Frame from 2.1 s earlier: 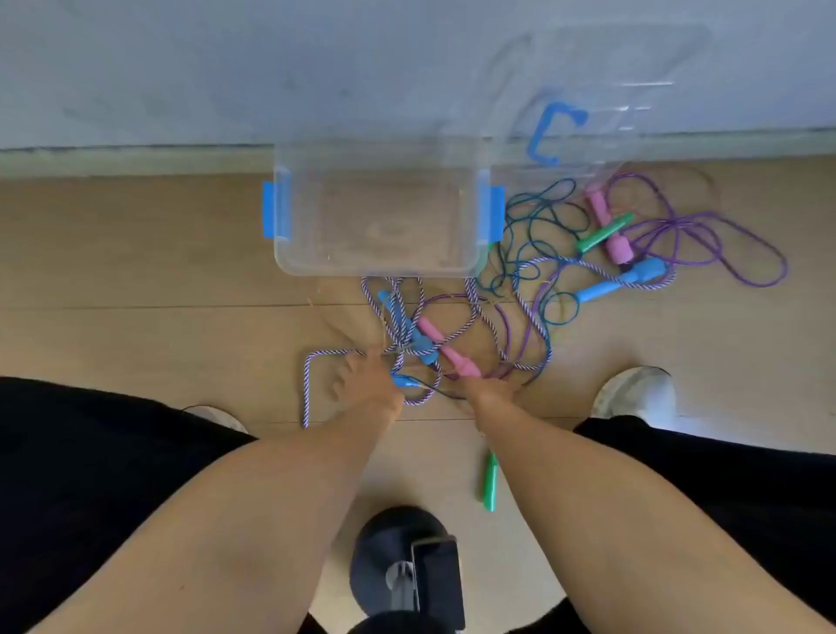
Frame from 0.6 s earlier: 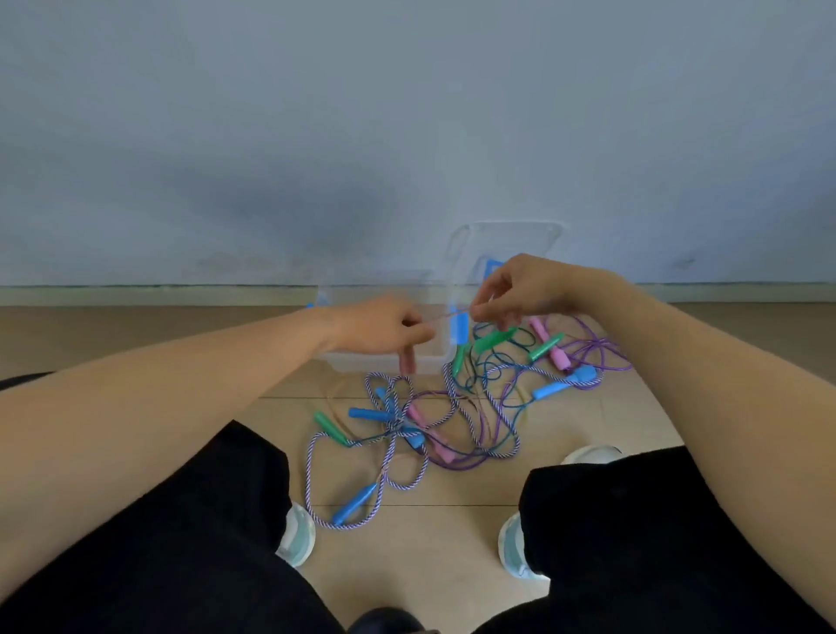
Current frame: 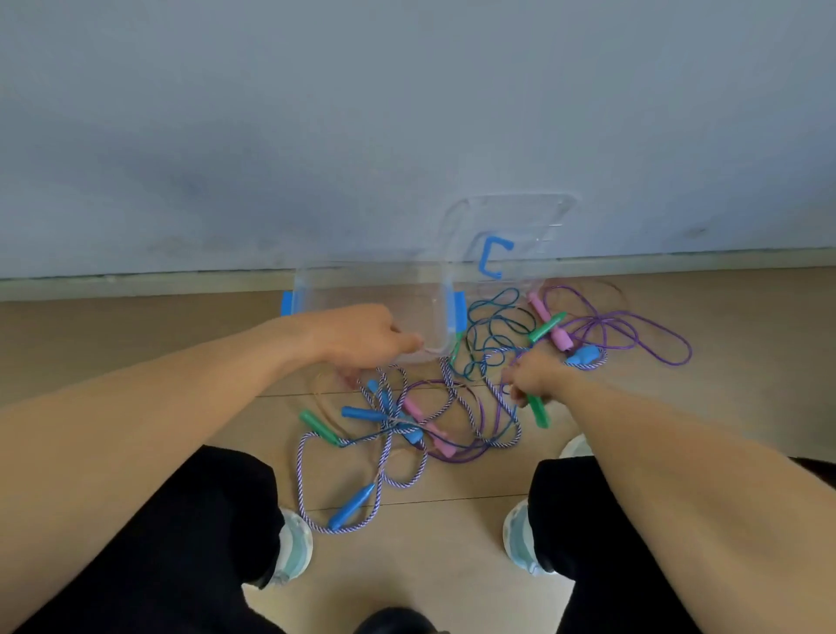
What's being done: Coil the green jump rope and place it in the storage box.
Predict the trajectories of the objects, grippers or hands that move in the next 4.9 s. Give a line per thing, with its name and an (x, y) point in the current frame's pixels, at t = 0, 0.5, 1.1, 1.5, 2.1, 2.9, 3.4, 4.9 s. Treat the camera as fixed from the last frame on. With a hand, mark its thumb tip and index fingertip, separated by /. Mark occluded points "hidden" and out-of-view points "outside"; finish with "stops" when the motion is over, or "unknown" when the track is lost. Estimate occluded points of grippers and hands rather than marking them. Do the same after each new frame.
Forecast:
green-handled jump rope with pinkish cord: (537, 408) (547, 342) (531, 348) (598, 244) (519, 226) (498, 262) (449, 269) (593, 204)
left hand: (419, 336)/(384, 361) (464, 354)/(453, 369) (496, 309)/(489, 298) (515, 247)/(497, 271) (494, 277)/(482, 170) (519, 247)/(517, 286) (480, 255)/(482, 301) (636, 279)/(640, 338)
right hand: (515, 383)/(514, 396) (536, 329)/(543, 319) (494, 345)/(491, 353) (540, 261)/(566, 266) (521, 253)/(531, 274) (552, 320)/(548, 314) (521, 344)/(533, 353) (563, 163)/(513, 233)

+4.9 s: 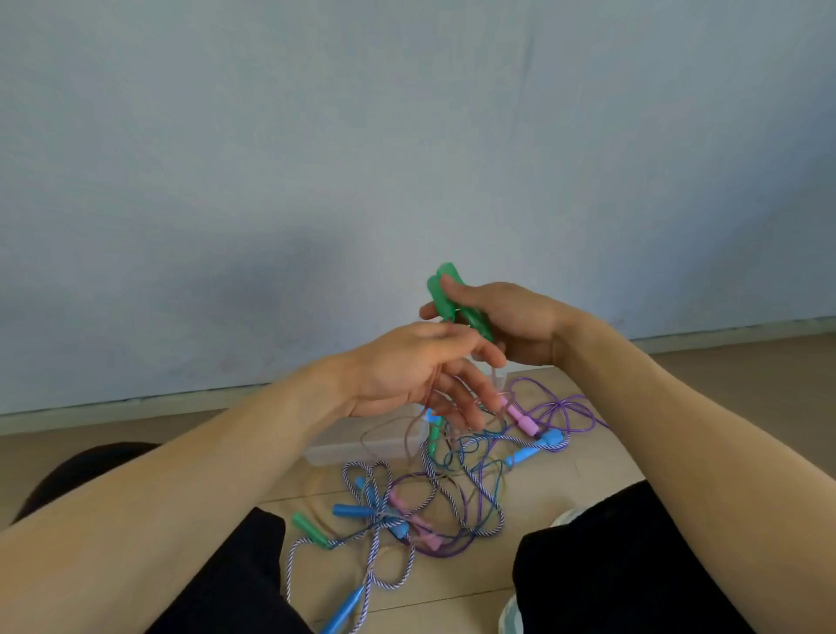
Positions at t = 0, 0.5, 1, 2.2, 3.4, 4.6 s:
green-handled jump rope with pinkish cord: (457, 301) (523, 259) (444, 318) (398, 348) (386, 351) (368, 270)
left hand: (479, 336)/(495, 371) (455, 536)/(445, 546) (457, 367)/(456, 372) (395, 301)/(416, 317) (426, 342)/(429, 331) (378, 260)/(382, 292)
right hand: (440, 282)/(426, 323) (508, 246)/(505, 268) (425, 327)/(428, 348) (401, 356)/(375, 332) (417, 318)/(429, 331) (391, 259)/(378, 263)

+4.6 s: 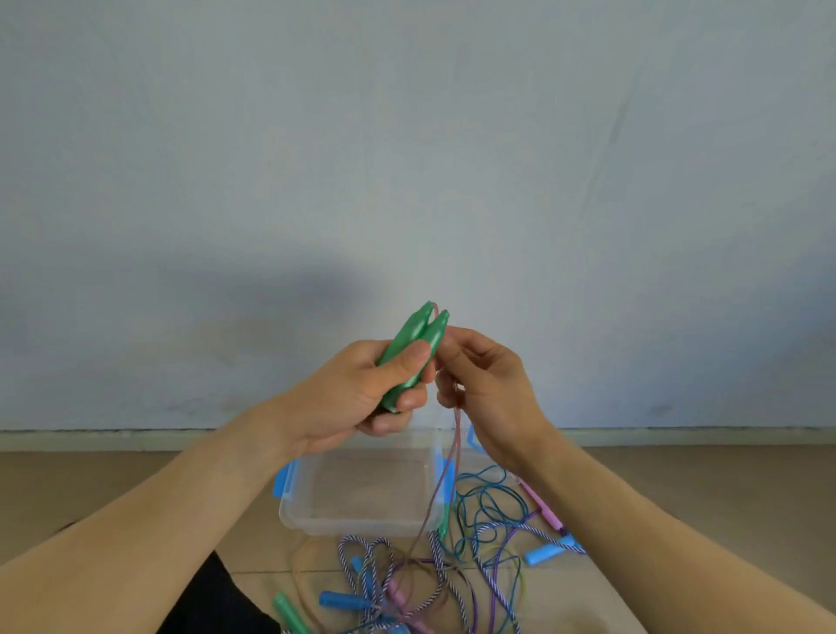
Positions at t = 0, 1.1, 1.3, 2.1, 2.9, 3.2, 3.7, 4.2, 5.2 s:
green-handled jump rope with pinkish cord: (413, 353) (407, 461) (422, 484) (433, 373) (426, 378) (423, 365) (415, 364) (451, 492) (446, 375)
left hand: (428, 346)/(427, 383) (410, 483)/(386, 480) (420, 519)/(405, 504) (449, 399)/(453, 414) (436, 402)/(442, 424) (434, 377)/(436, 401) (438, 377)/(432, 398) (440, 503)/(433, 485) (470, 398)/(459, 415)
right hand: (439, 340)/(423, 342) (423, 474)/(426, 454) (423, 476)/(437, 465) (475, 314)/(430, 368) (433, 363)/(418, 413) (453, 336)/(439, 316) (451, 367)/(441, 396) (441, 495)/(449, 470) (434, 415)/(432, 423)

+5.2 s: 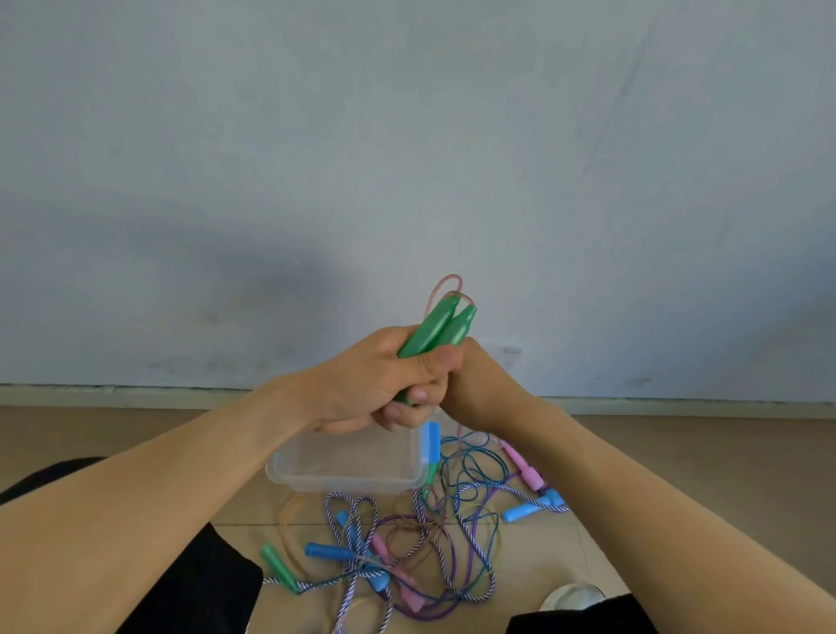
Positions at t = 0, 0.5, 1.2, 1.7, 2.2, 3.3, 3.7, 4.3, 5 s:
green-handled jump rope with pinkish cord: (436, 335) (384, 358) (424, 321) (387, 292) (408, 392) (421, 360) (425, 344) (417, 345) (418, 375)
left hand: (460, 355)/(448, 373) (377, 376)/(361, 374) (447, 339)/(433, 348) (409, 293)/(411, 290) (405, 418)/(408, 390) (434, 368)/(426, 336) (435, 352)/(444, 311) (441, 351)/(432, 322) (421, 337)/(429, 391)
right hand: (423, 375)/(420, 383) (408, 364)/(438, 395) (459, 297)/(450, 336) (428, 334)/(414, 341) (435, 367)/(448, 377) (439, 386)/(447, 395) (439, 339)/(441, 309) (438, 334)/(440, 325) (431, 378)/(427, 351)

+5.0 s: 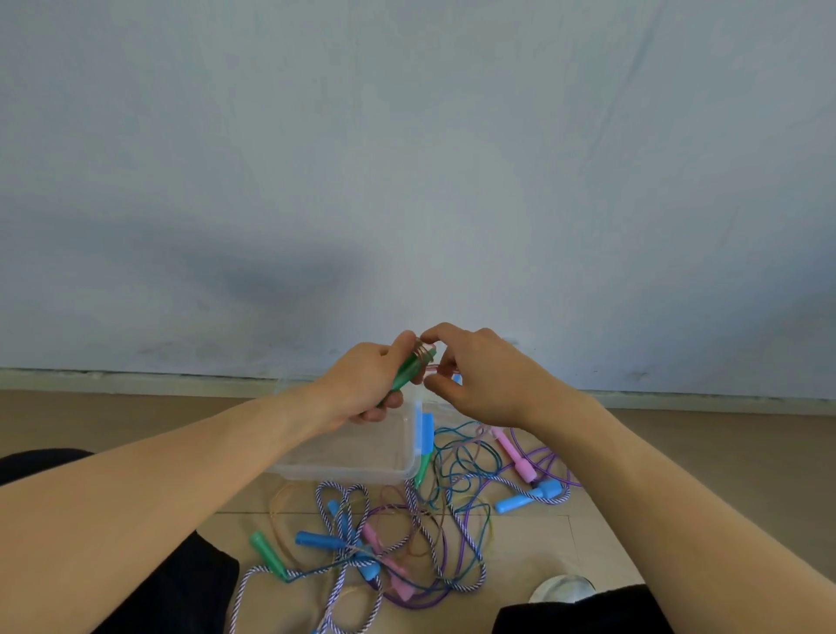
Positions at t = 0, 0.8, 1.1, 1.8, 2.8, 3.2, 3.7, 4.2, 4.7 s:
green-handled jump rope with pinkish cord: (410, 366) (453, 406) (411, 329) (420, 449) (398, 425) (440, 421) (426, 322) (364, 295) (420, 458)
left hand: (414, 327)/(421, 382) (491, 427)/(440, 450) (447, 354)/(420, 375) (408, 473)/(390, 453) (387, 445)/(374, 433) (439, 437)/(420, 423) (457, 364)/(440, 331) (361, 250)/(382, 288) (440, 368)/(420, 482)
right hand: (423, 370)/(420, 341) (439, 374)/(458, 392) (436, 347)/(436, 376) (414, 440)/(432, 413) (399, 433)/(420, 417) (431, 391)/(447, 389) (436, 336)/(449, 378) (442, 346)/(462, 381) (457, 351)/(456, 362)

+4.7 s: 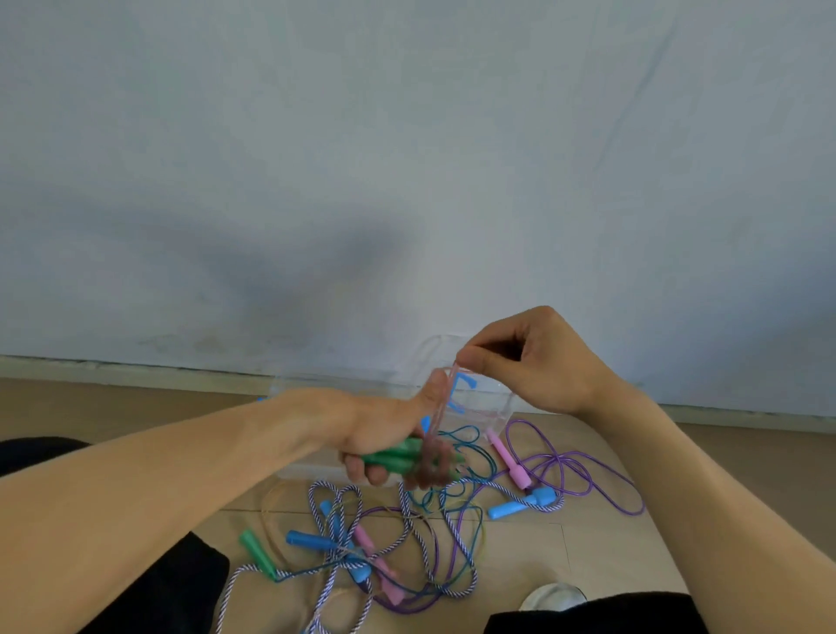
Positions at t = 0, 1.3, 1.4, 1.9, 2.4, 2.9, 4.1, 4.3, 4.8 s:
green-handled jump rope with pinkish cord: (418, 459) (419, 443) (425, 440) (420, 340) (416, 355) (426, 426) (435, 319) (432, 335) (426, 327)
left hand: (441, 369)/(417, 484) (443, 369)/(421, 463) (441, 348)/(433, 464) (424, 302)/(448, 356) (416, 315)/(424, 354) (459, 353)/(441, 437) (439, 318)/(457, 299) (435, 318)/(443, 265) (436, 314)/(451, 295)
right hand: (459, 353)/(457, 364) (423, 403)/(449, 399) (434, 383)/(461, 387) (457, 336)/(445, 350) (445, 356)/(455, 384) (437, 401)/(452, 384) (452, 320)/(432, 333) (456, 314)/(435, 324) (450, 303)/(432, 332)

